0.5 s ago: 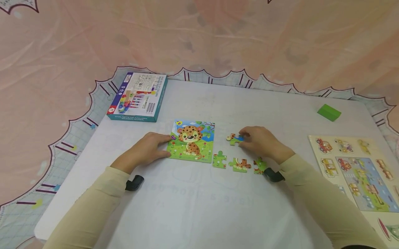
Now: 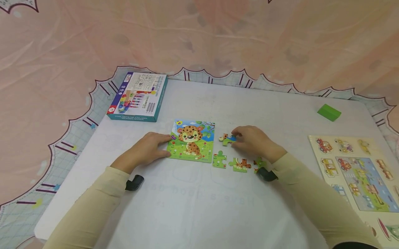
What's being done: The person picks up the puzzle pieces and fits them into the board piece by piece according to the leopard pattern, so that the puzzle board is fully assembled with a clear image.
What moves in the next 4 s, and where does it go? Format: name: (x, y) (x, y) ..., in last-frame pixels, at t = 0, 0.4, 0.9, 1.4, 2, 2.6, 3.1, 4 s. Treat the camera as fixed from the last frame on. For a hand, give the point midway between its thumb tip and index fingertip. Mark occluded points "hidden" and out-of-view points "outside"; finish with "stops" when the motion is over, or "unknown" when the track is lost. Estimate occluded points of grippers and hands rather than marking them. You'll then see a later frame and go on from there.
blue and green jigsaw piece with leopard cheek: (228, 140) (223, 140) (217, 140) (214, 139) (209, 139) (207, 140) stops
right hand: (228, 139) (223, 139) (217, 139) (213, 139) (208, 139) (206, 140) (205, 140) (202, 140)

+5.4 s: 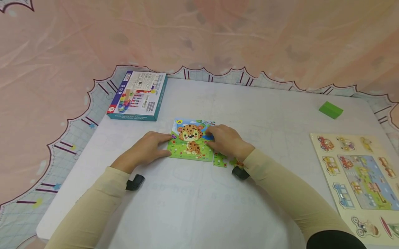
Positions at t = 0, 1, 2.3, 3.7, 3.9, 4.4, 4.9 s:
green grass corner jigsaw piece: (219, 160) (219, 160) (219, 158) (218, 152) (219, 151) (218, 151) (218, 145)
right hand: (201, 139) (202, 138) (215, 154) (215, 150) (215, 150) (215, 150) (215, 146)

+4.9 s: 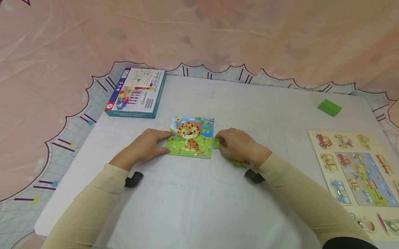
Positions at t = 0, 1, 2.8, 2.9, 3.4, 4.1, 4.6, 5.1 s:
green grass corner jigsaw piece: (217, 142) (220, 140) (214, 139) (213, 139) (204, 141) (193, 143) (187, 145) (184, 145)
right hand: (214, 143) (220, 139) (214, 137) (213, 138) (204, 140) (193, 142) (188, 142) (185, 143)

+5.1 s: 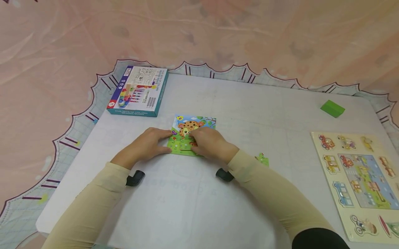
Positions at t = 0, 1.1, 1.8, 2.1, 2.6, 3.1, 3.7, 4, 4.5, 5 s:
green grass corner jigsaw piece: (186, 144) (180, 145) (178, 145) stops
right hand: (187, 142) (181, 144) (179, 144) (178, 143) (177, 144) (177, 142) (175, 141) (175, 142) (176, 142) (189, 141)

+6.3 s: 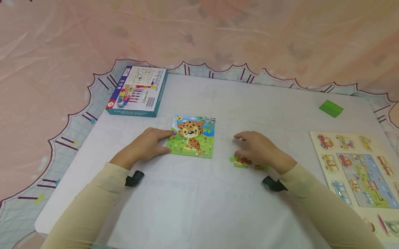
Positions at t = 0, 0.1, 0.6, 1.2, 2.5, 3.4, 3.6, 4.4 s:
jigsaw piece with leopard body and paws: (241, 162) (241, 162) (239, 161) (236, 157) (230, 149) stops
right hand: (231, 146) (232, 147) (236, 154) (233, 152) (225, 149) stops

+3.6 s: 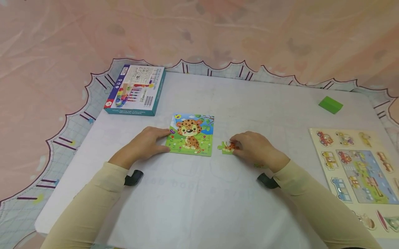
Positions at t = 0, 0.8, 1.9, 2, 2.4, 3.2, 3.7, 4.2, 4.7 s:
jigsaw piece with leopard body and paws: (228, 147) (227, 146) (215, 145) (213, 145) (208, 146) (197, 144) (193, 144) (191, 144) (190, 144)
right hand: (229, 147) (227, 145) (214, 145) (213, 145) (208, 146) (197, 146) (193, 145) stops

